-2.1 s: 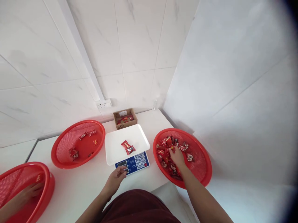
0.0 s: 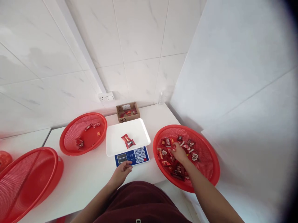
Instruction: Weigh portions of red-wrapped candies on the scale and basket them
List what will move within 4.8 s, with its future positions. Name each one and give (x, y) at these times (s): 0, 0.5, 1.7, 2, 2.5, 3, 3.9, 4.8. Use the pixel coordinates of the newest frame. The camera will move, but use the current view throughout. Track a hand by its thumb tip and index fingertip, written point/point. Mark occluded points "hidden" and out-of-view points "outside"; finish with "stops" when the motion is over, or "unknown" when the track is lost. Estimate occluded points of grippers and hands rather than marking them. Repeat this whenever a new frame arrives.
red candy packet with white emblem: hidden hidden hidden (138, 149) (134, 142) (131, 135) stops
red candy packet with round white emblem: hidden hidden hidden hidden (133, 146) (117, 182) hidden (132, 141)
slim red-orange candy bar: hidden hidden hidden hidden (111, 165) (103, 170) (104, 174) (103, 175)
left hand: (133, 168)/(132, 163) (120, 170)/(121, 166) (116, 173)/(118, 168) (121, 162)/(125, 157) (111, 158)/(112, 159) (105, 162)/(107, 162) (106, 166)/(108, 166) (107, 166)/(108, 167)
right hand: (172, 149)/(172, 144) (166, 153)/(168, 148) (172, 148)/(174, 143) (134, 155)/(133, 148) (131, 140)/(134, 138) (127, 155)/(127, 154) (119, 186)/(117, 186) (131, 141)/(132, 139)

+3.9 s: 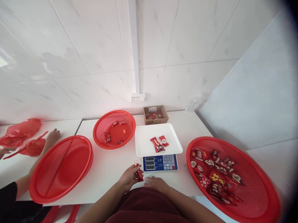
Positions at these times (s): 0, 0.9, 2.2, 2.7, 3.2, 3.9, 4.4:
slim red-orange candy bar: (139, 173) (138, 173) (136, 173) (144, 170) (153, 170) (147, 141) (149, 142)
left hand: (140, 165)/(140, 166) (141, 166)/(140, 166) (138, 168)/(138, 167) (147, 174)/(146, 169) (154, 170)/(151, 172) (152, 148)/(149, 143) (158, 155)/(156, 145)
right hand: (147, 189)/(144, 188) (163, 145)/(163, 143) (160, 148)/(158, 146) (158, 152)/(156, 147) (155, 163)/(157, 168) (191, 162)/(187, 161) (216, 163)/(213, 159)

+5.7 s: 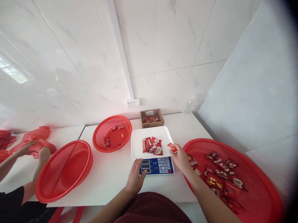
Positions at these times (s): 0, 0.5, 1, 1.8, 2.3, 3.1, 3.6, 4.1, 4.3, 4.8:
small orange-red candy: (172, 147) (158, 153) (157, 153) (207, 169) hidden hidden hidden hidden hidden hidden
small dark red candies: hidden hidden hidden hidden hidden hidden hidden hidden (186, 153) (143, 176)
left hand: (145, 170)/(143, 159) (129, 171)/(129, 163) (133, 170)/(134, 162) (133, 169)/(135, 163) (137, 169)/(139, 163) (140, 169)/(141, 163) (140, 169)/(141, 163) (139, 171)/(141, 164) (140, 171)/(142, 165) (143, 177)/(141, 176)
right hand: (171, 148)/(170, 146) (170, 153)/(168, 151) (157, 154)/(157, 152) (201, 166)/(204, 161) (203, 177)/(207, 170) (212, 159)/(214, 154) (210, 162)/(204, 157) unknown

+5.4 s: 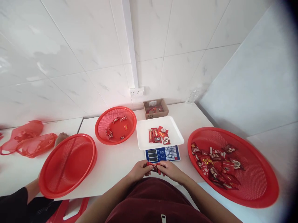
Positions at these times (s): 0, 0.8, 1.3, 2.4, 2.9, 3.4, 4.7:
red mesh basket: (116, 125) (116, 125) (116, 125) (114, 127) (93, 144) (58, 171) (58, 171)
red mesh basket: (68, 165) (68, 165) (68, 165) (68, 165) (68, 165) (76, 136) (100, 125)
small dark red candies: (155, 167) (164, 165) (168, 170) (194, 150) hidden hidden hidden
left hand: (154, 166)/(151, 169) (148, 165)/(148, 165) (150, 168)/(150, 166) (111, 138)/(101, 135) unknown
right hand: (156, 165)/(159, 172) (160, 162)/(159, 161) (163, 164)/(162, 164) (191, 150)/(191, 150) (193, 153)/(193, 153) stops

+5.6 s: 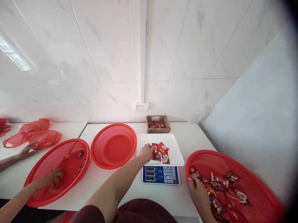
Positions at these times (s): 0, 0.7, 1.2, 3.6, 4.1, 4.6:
red candy packet with round white emblem: (165, 159) (165, 159) (166, 157) (122, 146) stops
slim red-orange candy bar: (152, 152) (115, 141) stops
left hand: (152, 153)/(156, 149) (148, 150)/(146, 140) (171, 159)/(169, 148) (151, 173)/(152, 172) (150, 175)/(152, 174) (148, 176)/(151, 176)
right hand: (190, 178)/(189, 177) (190, 178)/(189, 177) (190, 179)/(189, 178) (216, 185)/(221, 178) (200, 179)/(208, 175) (214, 177)/(212, 177)

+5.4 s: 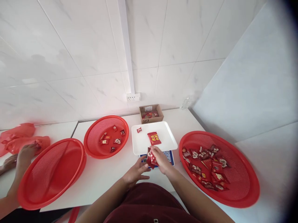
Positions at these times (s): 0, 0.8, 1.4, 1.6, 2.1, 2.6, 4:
red white-dotted candy packet: (152, 156) (149, 168) (138, 164) (135, 164) (143, 168) (138, 165) (139, 145)
red candy packet with white label: hidden hidden (159, 155) (154, 149) (143, 137) stops
dark red candy packet: hidden hidden hidden hidden (142, 177) (149, 157) (148, 143)
left hand: (148, 163)/(148, 157) (154, 172)/(153, 167) (141, 164)/(140, 164) (138, 163)/(136, 163) (146, 169)/(146, 166) (141, 166)/(140, 164) (140, 167)/(139, 166)
right hand: (152, 147)/(150, 148) (153, 164)/(153, 168) (162, 154)/(162, 158) (159, 149)/(158, 150) (146, 170)/(144, 167) (150, 159)/(149, 155) (150, 171)/(150, 173)

